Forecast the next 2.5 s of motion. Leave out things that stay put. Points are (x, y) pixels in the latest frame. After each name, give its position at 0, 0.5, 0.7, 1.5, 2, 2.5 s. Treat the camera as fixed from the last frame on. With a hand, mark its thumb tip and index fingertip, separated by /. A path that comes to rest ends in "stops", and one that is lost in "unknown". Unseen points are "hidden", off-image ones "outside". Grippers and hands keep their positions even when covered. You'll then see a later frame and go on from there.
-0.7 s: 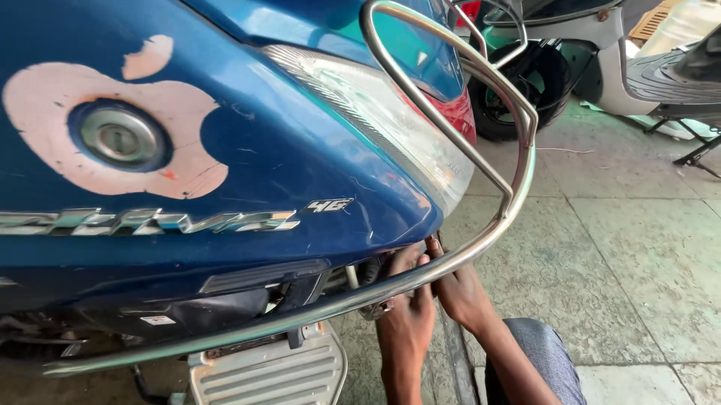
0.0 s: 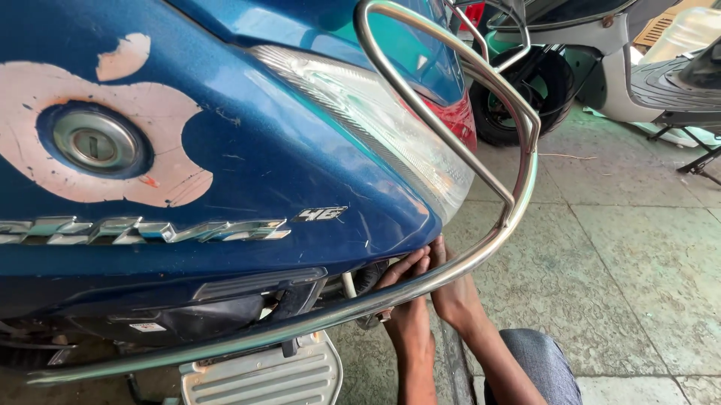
left hand: (425, 259)/(420, 248) (416, 262)/(412, 253) (416, 262)/(407, 250) (461, 272)/(421, 237) (455, 273)/(428, 244) (465, 287)/(433, 284)
right hand: (432, 247)/(426, 239) (415, 266)/(439, 237) (415, 263)/(434, 234) (422, 255)/(423, 251) (427, 279)/(432, 253) (437, 322)/(444, 286)

